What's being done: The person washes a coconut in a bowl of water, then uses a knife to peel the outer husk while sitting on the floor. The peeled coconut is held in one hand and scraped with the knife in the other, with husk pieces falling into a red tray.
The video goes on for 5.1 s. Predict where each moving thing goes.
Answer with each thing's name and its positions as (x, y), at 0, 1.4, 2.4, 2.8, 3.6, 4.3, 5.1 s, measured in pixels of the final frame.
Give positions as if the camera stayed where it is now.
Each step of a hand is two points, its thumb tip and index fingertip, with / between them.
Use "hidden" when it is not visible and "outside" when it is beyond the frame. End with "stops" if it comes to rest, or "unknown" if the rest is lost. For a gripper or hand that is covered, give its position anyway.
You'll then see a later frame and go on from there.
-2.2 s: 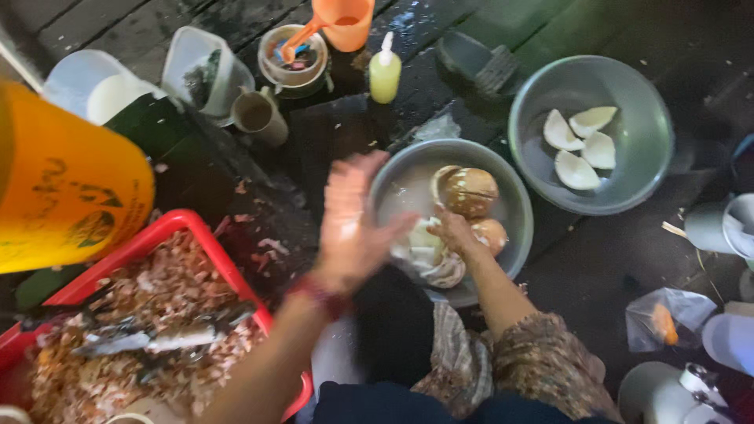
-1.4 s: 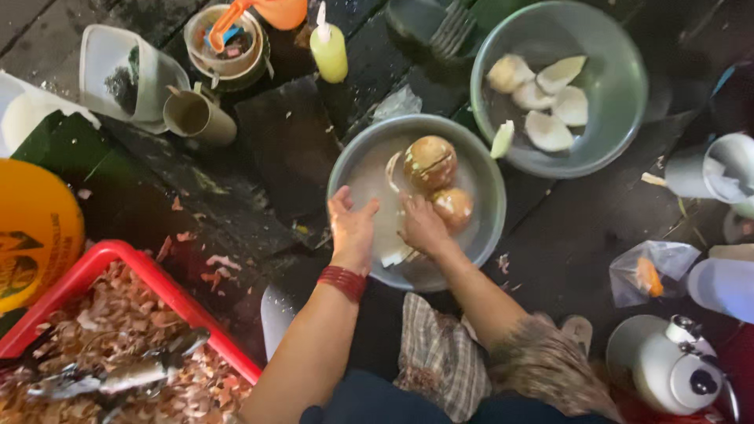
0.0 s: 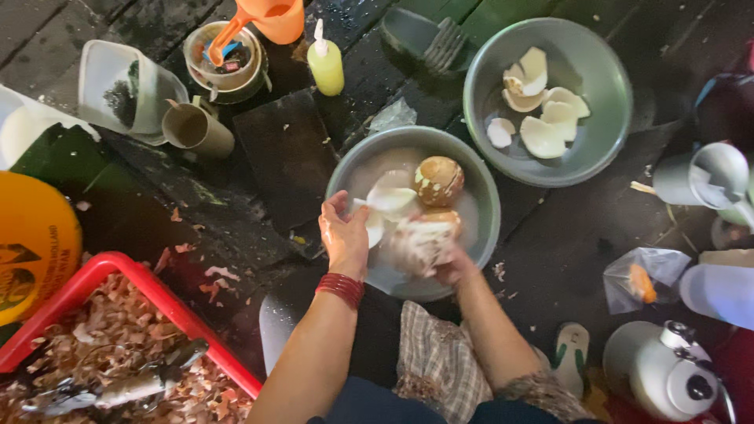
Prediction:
round brown coconut with white patches: (441, 221) (441, 221) (441, 221) (441, 221) (441, 221) (441, 221) (407, 224)
cracked brown coconut: (438, 180) (438, 180) (438, 180) (438, 180) (428, 182) (422, 182) (421, 179)
handful of white coconut pieces: (422, 244) (501, 113) (501, 113) (501, 113) (501, 113) hidden hidden
stack of curved white coconut pieces: (386, 198) (367, 203) (367, 202) (375, 194) (410, 172) (522, 117) (522, 117)
left hand: (365, 209)/(344, 194) (364, 212)/(344, 196) (354, 205)/(333, 195) (355, 207)/(334, 195) (395, 211)/(400, 192) (378, 213)/(366, 199) (371, 211)/(356, 199)
right hand: (430, 226)/(410, 224) (376, 201)/(369, 175) (360, 209)/(356, 203) (373, 197)/(362, 190) (410, 174)/(391, 159) (415, 211)/(427, 159) (410, 223)/(419, 215)

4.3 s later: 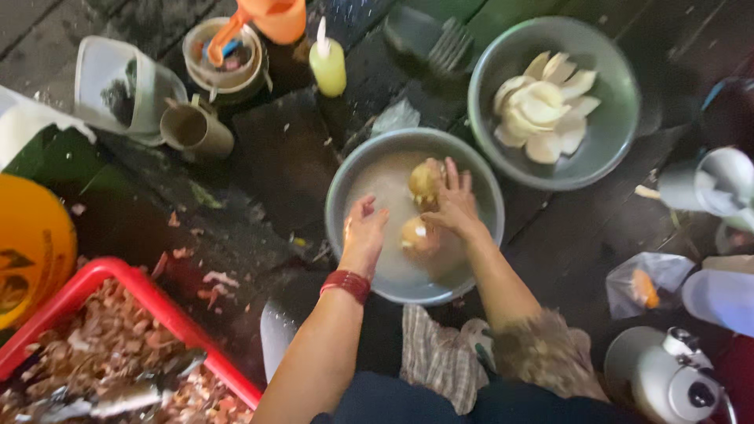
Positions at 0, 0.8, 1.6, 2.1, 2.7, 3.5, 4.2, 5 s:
round brown coconut with white patches: (419, 237) (415, 225) (398, 237) (309, 251) outside outside outside outside
large knife with pale handle: (94, 400) (94, 400) (94, 400) (94, 400) (60, 377) (55, 398) (97, 346) (97, 346)
left hand: (383, 213)/(371, 199) (377, 212)/(361, 198) (401, 197)/(399, 169) (361, 174)/(369, 159) outside outside outside outside/(44, 417)
right hand: (420, 211)/(434, 159) (415, 223)/(424, 216) (451, 190)/(429, 173) (416, 174)/(401, 151) (78, 367)/(38, 377) outside/(6, 419) unknown

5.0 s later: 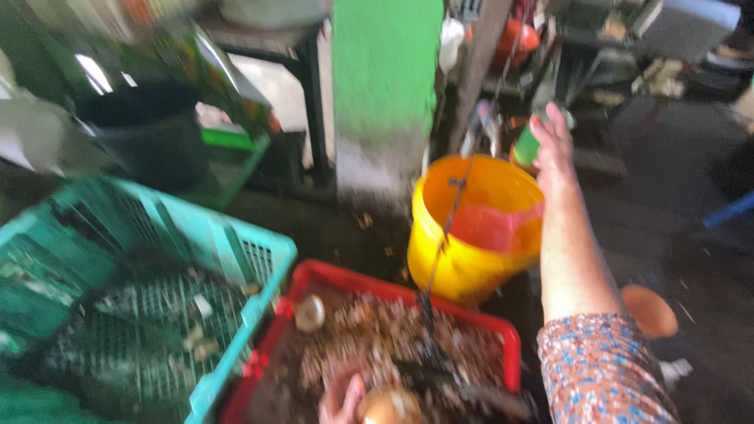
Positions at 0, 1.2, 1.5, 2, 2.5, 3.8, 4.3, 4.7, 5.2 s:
round brown coconut with white patches: (389, 410) outside outside outside (392, 418) (391, 422) outside outside outside
large knife with pale handle: (459, 390) (463, 386) (446, 390) outside outside outside outside outside outside
left hand: (357, 372)/(353, 357) outside/(372, 404) outside/(368, 394) outside/(366, 391) outside/(378, 394) outside/(376, 400) outside/(372, 395) outside/(372, 405) outside/(368, 395)
right hand: (532, 121)/(549, 106) (477, 412)/(470, 372) outside/(450, 394) outside/(420, 391) outside/(420, 392) outside/(424, 393) (449, 416)/(423, 422) (439, 423)/outside outside/(422, 407)

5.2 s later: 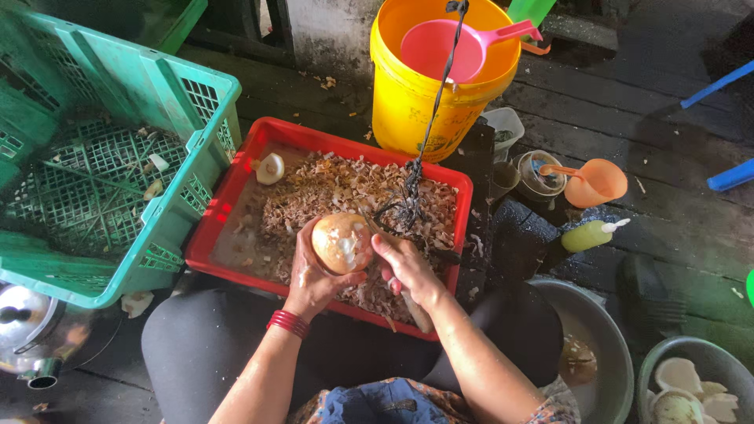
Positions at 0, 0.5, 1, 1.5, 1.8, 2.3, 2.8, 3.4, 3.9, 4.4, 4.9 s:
round brown coconut with white patches: (343, 241) (341, 238) (342, 241) (349, 248) (331, 242) (321, 227) (217, 213) (219, 214) (227, 211) (223, 210) (232, 210)
large knife with pale handle: (398, 277) (363, 261) (388, 266) (395, 183) (389, 176) stops
black-handled peeling knife: hidden hidden hidden hidden (388, 233) (388, 233) (388, 233) (388, 233) (377, 227) (367, 221) (314, 191)
cream plastic cup: hidden hidden hidden hidden hidden (344, 252) (272, 204) (269, 196) (278, 205) (275, 202) (289, 206)
left hand: (369, 280)/(321, 218) (367, 274)/(318, 216) (363, 271)/(313, 217) (376, 280)/(327, 223) (360, 270)/(307, 222) (349, 248)/(293, 210) (272, 223)/(169, 216) (278, 225)/(166, 220) (277, 224)/(181, 211) (274, 222)/(175, 214) (291, 229)/(187, 209)
right hand: (378, 239)/(373, 232) (347, 266)/(366, 216) (387, 234)/(377, 259) (400, 193)/(396, 163) (395, 228)/(385, 204) (380, 302)/(399, 246) (339, 288)/(364, 237) (287, 236)/(284, 221) (365, 254)/(387, 220) (375, 265)/(381, 223) (335, 224)/(331, 217)

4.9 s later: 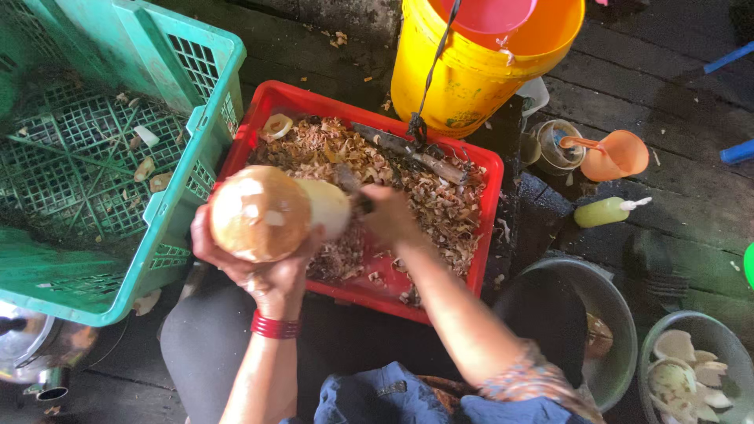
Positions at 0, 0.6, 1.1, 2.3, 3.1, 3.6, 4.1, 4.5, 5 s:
round brown coconut with white patches: (259, 214) (392, 256) (394, 250) (395, 260) (412, 263) (408, 262) (407, 249) (402, 258) (396, 252)
black-handled peeling knife: (357, 194) (445, 253) (440, 246) hidden (464, 234) (494, 253) (451, 290) (451, 267) (452, 246)
left hand: (325, 232)/(207, 215) (412, 288)/(375, 236) (423, 280)/(372, 215) (422, 287)/(393, 228) (411, 268)/(409, 228) (426, 288)/(403, 234) (419, 267)/(410, 225) (424, 278)/(395, 216) (419, 282)/(400, 226)
right hand: (358, 212)/(354, 204) (411, 262)/(420, 239) (409, 230)/(401, 223) (414, 264)/(409, 243) (424, 234)/(412, 224) (426, 245)/(411, 234) (413, 259)/(417, 243) (422, 248)/(415, 233) (419, 257)/(414, 248)

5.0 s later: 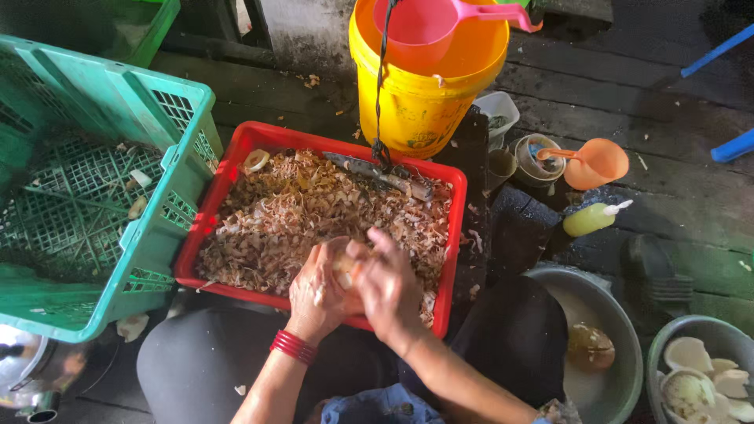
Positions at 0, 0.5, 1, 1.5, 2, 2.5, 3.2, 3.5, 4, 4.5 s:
round brown coconut with white patches: (345, 266) (361, 272) (358, 272) (355, 256) (368, 273) (365, 271) (368, 275) (357, 263) (361, 269) (365, 275)
black-handled peeling knife: (364, 247) (379, 234) (373, 234) (381, 230) (387, 228) (371, 230) (370, 230) (339, 284) (371, 225) hidden
left hand: (370, 295)/(347, 241) (374, 305)/(356, 235) (378, 292)/(351, 239) (375, 289)/(352, 236) (368, 298)/(365, 243) (379, 295)/(358, 244) (374, 296)/(372, 240) (378, 288)/(354, 235) (377, 300)/(357, 242) (382, 305)/(364, 239)
right hand: (362, 268)/(360, 260) (381, 249)/(370, 245) (374, 259)/(372, 240) (359, 270)/(358, 252) (385, 237)/(381, 240) (375, 246)/(368, 240) (371, 260)/(368, 251) (358, 288)/(355, 268) (373, 250)/(367, 255) (377, 255)/(377, 248)

